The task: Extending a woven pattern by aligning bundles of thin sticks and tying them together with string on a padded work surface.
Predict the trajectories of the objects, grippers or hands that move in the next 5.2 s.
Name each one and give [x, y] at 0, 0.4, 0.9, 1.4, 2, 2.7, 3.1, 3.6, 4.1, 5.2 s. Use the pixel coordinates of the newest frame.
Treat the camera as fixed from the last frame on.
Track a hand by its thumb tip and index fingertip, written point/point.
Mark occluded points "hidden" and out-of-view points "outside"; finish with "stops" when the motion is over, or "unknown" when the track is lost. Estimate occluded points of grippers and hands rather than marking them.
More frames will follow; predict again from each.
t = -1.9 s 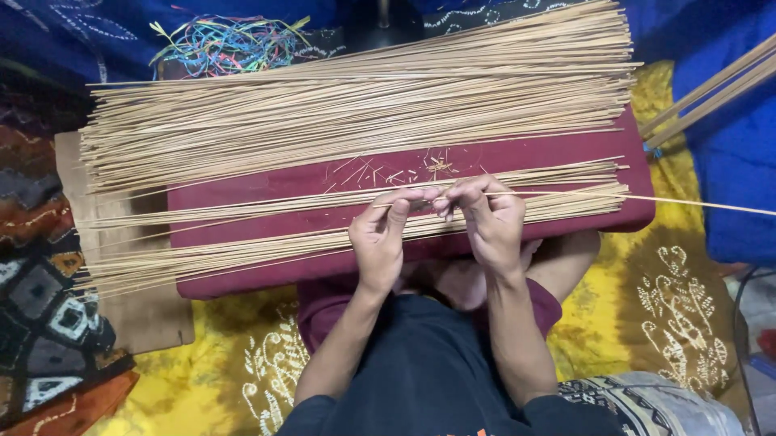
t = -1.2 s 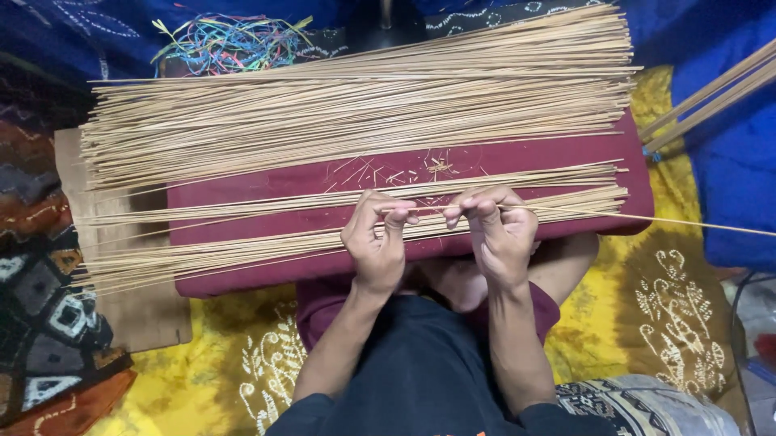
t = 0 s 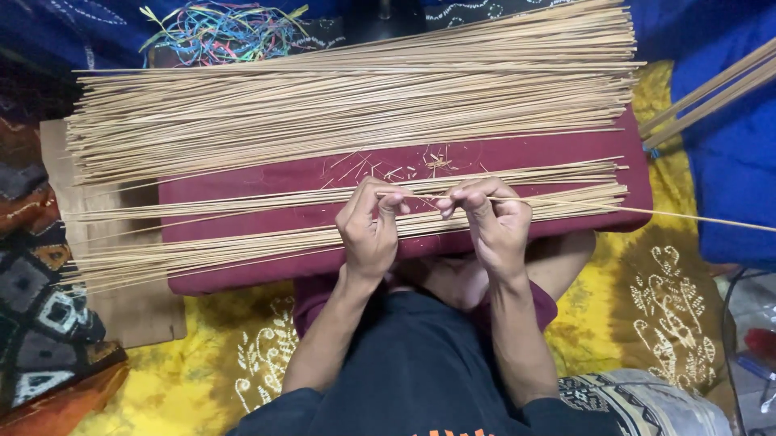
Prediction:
single thin bamboo stick: [594, 206] [597, 208] [592, 206] [576, 207] [560, 195] [548, 206] [531, 204] [516, 199] [505, 207] [484, 210]
left hand: [400, 189]/[414, 194] [407, 196]/[416, 195] [375, 186]/[394, 188] [385, 196]/[404, 198] [359, 186]/[385, 189] [402, 194]/[399, 190] [405, 188]/[408, 189] [420, 198]/[427, 201] [414, 199]/[425, 201] [424, 207]/[430, 209]
right hand: [473, 193]/[456, 199] [471, 193]/[451, 198] [486, 189]/[468, 190] [472, 195]/[452, 196] [479, 185]/[459, 188] [468, 194]/[456, 194] [471, 194]/[456, 197] [468, 196]/[456, 200] [474, 200]/[458, 203] [492, 208]/[469, 208]

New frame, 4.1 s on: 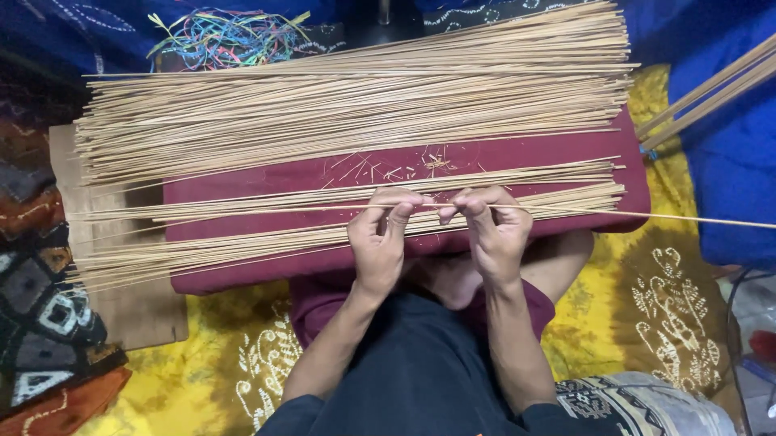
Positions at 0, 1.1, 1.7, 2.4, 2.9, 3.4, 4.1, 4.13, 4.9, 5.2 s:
single thin bamboo stick: [503, 207] [483, 211] [471, 211] [452, 198] [437, 193] [403, 201] [375, 203] [378, 202] [356, 204] [342, 199]
left hand: [413, 200]/[424, 202] [423, 207]/[429, 210] [424, 200]/[435, 209] [418, 196]/[401, 199] [386, 186]/[376, 187] [411, 196]/[390, 192] [400, 195]/[377, 191] [400, 194]/[379, 193] [401, 194]/[390, 196] [381, 188]/[379, 185]
right hand: [473, 201]/[457, 204] [491, 208]/[467, 210] [475, 216]/[455, 216] [465, 191]/[455, 197] [487, 184]/[472, 191] [458, 196]/[452, 202] [483, 187]/[476, 191] [483, 188]/[475, 192] [503, 189]/[487, 196] [489, 198]/[475, 202]

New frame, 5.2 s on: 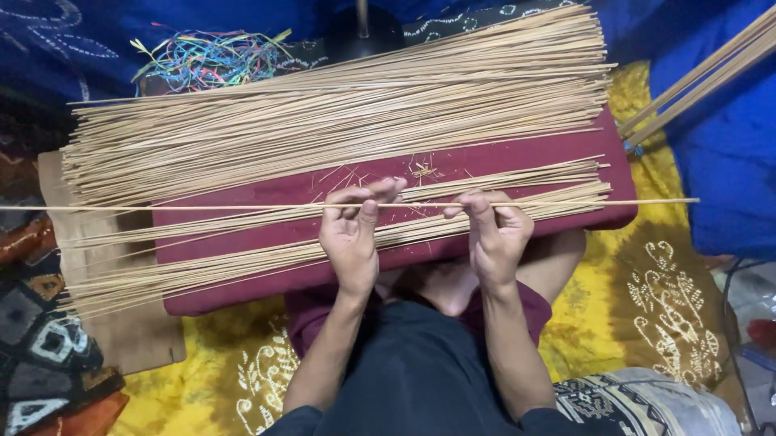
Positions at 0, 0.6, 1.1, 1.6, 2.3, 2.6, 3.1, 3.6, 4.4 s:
single thin bamboo stick: [333, 206] [319, 208] [296, 214] [273, 209] [256, 215] [250, 221] [250, 224] [243, 218] [243, 205]
left hand: [371, 194]/[369, 191] [392, 199]/[382, 197] [398, 205]/[383, 206] [383, 199]/[371, 203] [377, 204]/[368, 207] [370, 208]/[381, 211] [372, 206]/[389, 211] [361, 203]/[383, 208] [379, 197]/[404, 204]
right hand: [478, 200]/[464, 204] [454, 209]/[447, 211] [460, 207]/[454, 212] [482, 200]/[470, 201] [473, 206]/[460, 209] [473, 209]/[461, 211] [484, 200]/[469, 207] [480, 214]/[454, 202] [466, 213]/[475, 193]

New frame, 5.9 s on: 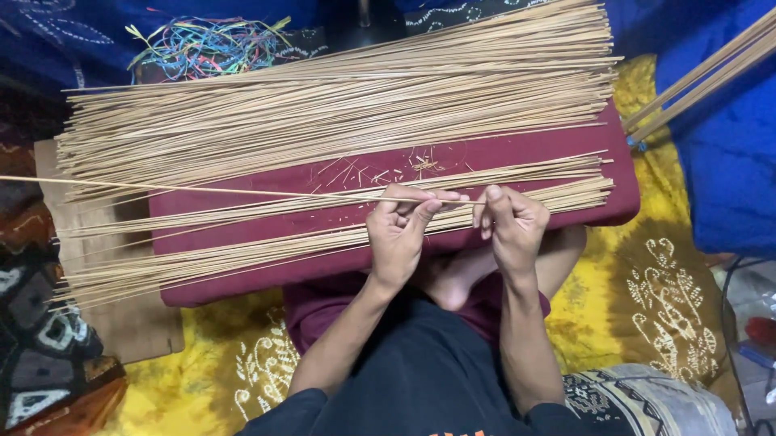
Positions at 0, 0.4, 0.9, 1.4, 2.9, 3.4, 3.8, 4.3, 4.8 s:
single thin bamboo stick: [236, 191] [276, 208] [302, 205] hidden hidden hidden hidden hidden hidden
small bundle of bamboo sticks: [335, 200] [335, 200] [335, 200] [334, 197] [352, 173] [381, 177] [386, 173] [357, 170] [324, 187]
left hand: [444, 197]/[437, 197] [347, 187]/[359, 186] [238, 204]/[253, 220] [254, 203]/[248, 233] [318, 188]/[316, 178] [224, 114]/[225, 104] [400, 196]/[383, 138] [292, 165]/[291, 174] [363, 181]/[361, 172]
right hand: [492, 184]/[484, 227] [514, 169]/[520, 172] [587, 159]/[606, 155] [576, 161]/[595, 155] [535, 154]/[541, 152] [556, 154]/[575, 153] [569, 159]/[575, 155] [570, 135]/[595, 156] [489, 162]/[503, 160]

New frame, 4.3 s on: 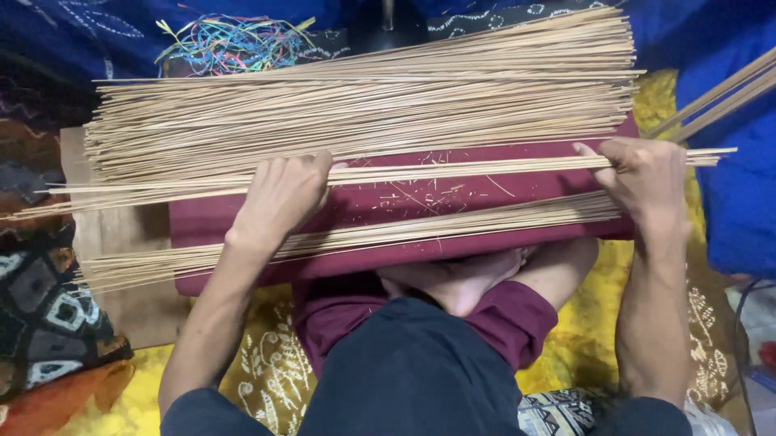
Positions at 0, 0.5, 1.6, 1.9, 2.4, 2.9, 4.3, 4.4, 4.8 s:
small bundle of bamboo sticks: [373, 174] [340, 189] [401, 195] [442, 171] [354, 180] [327, 189] [291, 182] [293, 185] [286, 189]
left hand: [308, 167]/[307, 175] [377, 184]/[375, 175] [373, 205]/[369, 203] [193, 170]/[182, 202] [358, 184]/[335, 179] [402, 190]/[379, 176] [470, 186]/[444, 176] [472, 183]/[446, 176] [464, 183]/[441, 177]
right hand: [587, 146]/[613, 168] [504, 169]/[518, 168] [485, 191]/[501, 182] [546, 170]/[577, 169] [526, 170]/[540, 166] [531, 150]/[536, 160] [531, 170]/[527, 168] [542, 157]/[526, 162] [545, 145]/[542, 149]

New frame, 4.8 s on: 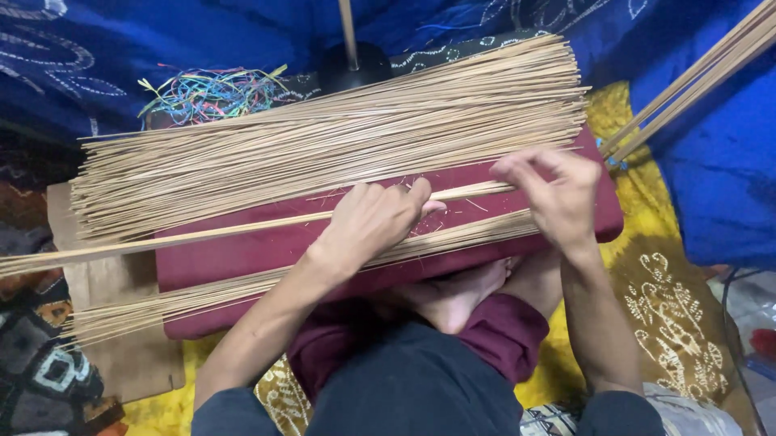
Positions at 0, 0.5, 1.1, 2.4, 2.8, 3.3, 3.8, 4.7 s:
small bundle of bamboo sticks: [261, 225] [261, 229] [267, 221] [284, 221] [283, 223] [282, 224] [282, 223] [278, 231]
left hand: [430, 204]/[409, 201] [442, 210]/[417, 200] [408, 201]/[392, 199] [414, 191]/[384, 192] [410, 194]/[383, 202] [411, 194]/[383, 202] [412, 197]/[382, 203] [397, 197]/[366, 210]
right hand: [497, 164]/[495, 168] [477, 191]/[493, 192] [498, 193]/[532, 187] [597, 141]/[576, 129] [529, 180]/[533, 165] [529, 170]/[535, 169] [520, 180]/[521, 176] [567, 144]/[549, 138]

